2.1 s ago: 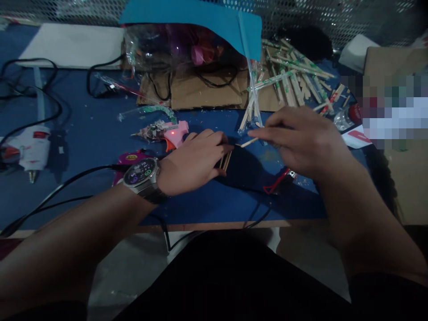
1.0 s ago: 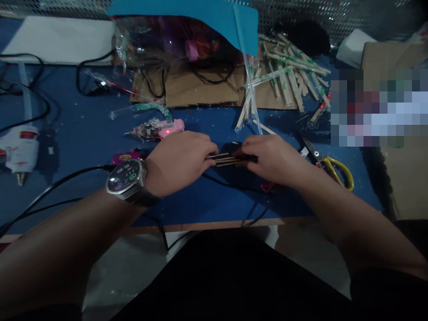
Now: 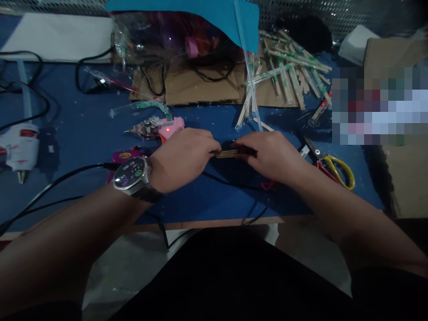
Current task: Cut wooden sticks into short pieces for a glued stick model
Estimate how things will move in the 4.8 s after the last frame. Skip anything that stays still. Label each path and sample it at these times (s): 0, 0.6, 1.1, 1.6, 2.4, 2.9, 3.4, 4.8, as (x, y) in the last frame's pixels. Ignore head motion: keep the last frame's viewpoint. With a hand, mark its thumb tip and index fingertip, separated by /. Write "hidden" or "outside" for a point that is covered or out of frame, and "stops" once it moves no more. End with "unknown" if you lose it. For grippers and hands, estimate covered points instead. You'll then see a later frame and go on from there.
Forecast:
left hand: (211, 150)/(217, 155) (210, 150)/(208, 154) (210, 154)/(206, 157) (211, 150)/(208, 155) stops

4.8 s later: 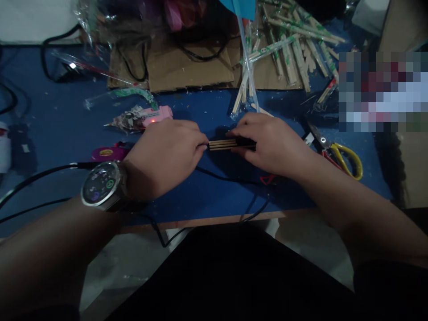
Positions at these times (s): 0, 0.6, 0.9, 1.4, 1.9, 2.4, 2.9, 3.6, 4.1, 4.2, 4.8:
left hand: (206, 142)/(204, 149) (200, 141)/(208, 145) (201, 142)/(208, 146) (202, 142)/(208, 146) (204, 143)/(208, 146) (206, 146)/(209, 145) (206, 147)/(209, 146) (208, 148)/(209, 144) (208, 148)/(209, 147) (208, 148)/(210, 147) (208, 148)/(215, 145)

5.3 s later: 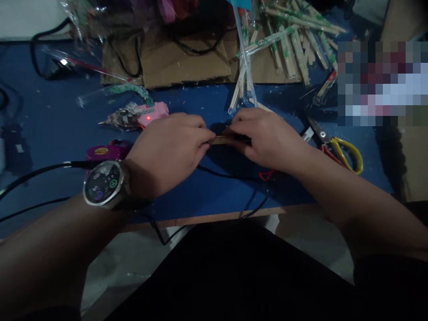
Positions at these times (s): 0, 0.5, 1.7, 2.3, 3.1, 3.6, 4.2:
left hand: (207, 142)/(212, 143) (207, 142)/(211, 141) (224, 178)/(221, 133) (224, 179)/(221, 134) (210, 157)/(201, 119) (209, 173)/(200, 132) (209, 174)/(203, 134)
right hand: (227, 139)/(225, 138) (227, 140)/(226, 139) (254, 110)/(244, 112) (241, 144)/(235, 136) (240, 136)/(230, 132) (245, 134)/(235, 138) (244, 136)/(233, 140)

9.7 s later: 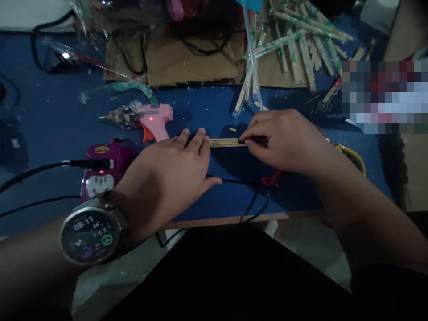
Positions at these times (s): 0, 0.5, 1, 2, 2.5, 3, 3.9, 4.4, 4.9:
left hand: (214, 175)/(209, 139) (211, 174)/(207, 137) (213, 176)/(206, 135) (214, 163)/(209, 132) (214, 160)/(211, 139) (215, 162)/(210, 148) (212, 155)/(208, 151) (212, 148)/(211, 150) (213, 146)/(207, 149)
right hand: (247, 139)/(236, 144) (248, 139)/(237, 144) (247, 137)/(235, 139) (240, 146)/(228, 137) (241, 146)/(231, 141) (243, 145)/(233, 142) (239, 143)/(229, 145) (236, 140)/(231, 142) (237, 137)/(232, 138)

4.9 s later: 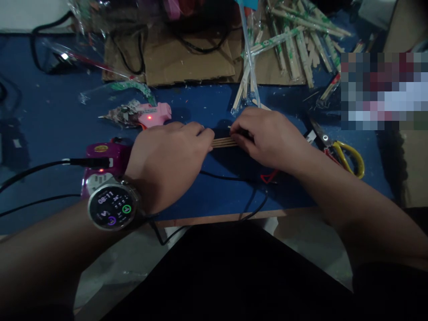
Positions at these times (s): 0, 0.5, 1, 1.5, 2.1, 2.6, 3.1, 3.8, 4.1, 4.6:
left hand: (211, 143)/(206, 148) (207, 146)/(204, 146) (204, 143)/(203, 147) (201, 143)/(204, 144) (204, 143)/(203, 146) (204, 143)/(204, 145) (206, 143)/(204, 145) (206, 146)/(205, 149) stops
right hand: (235, 135)/(231, 136) (237, 147)/(228, 138) (241, 142)/(233, 136) (241, 141)/(236, 140) (241, 141)/(236, 140) (241, 142)/(237, 140) (241, 141)/(234, 139) (241, 141)/(238, 141) stops

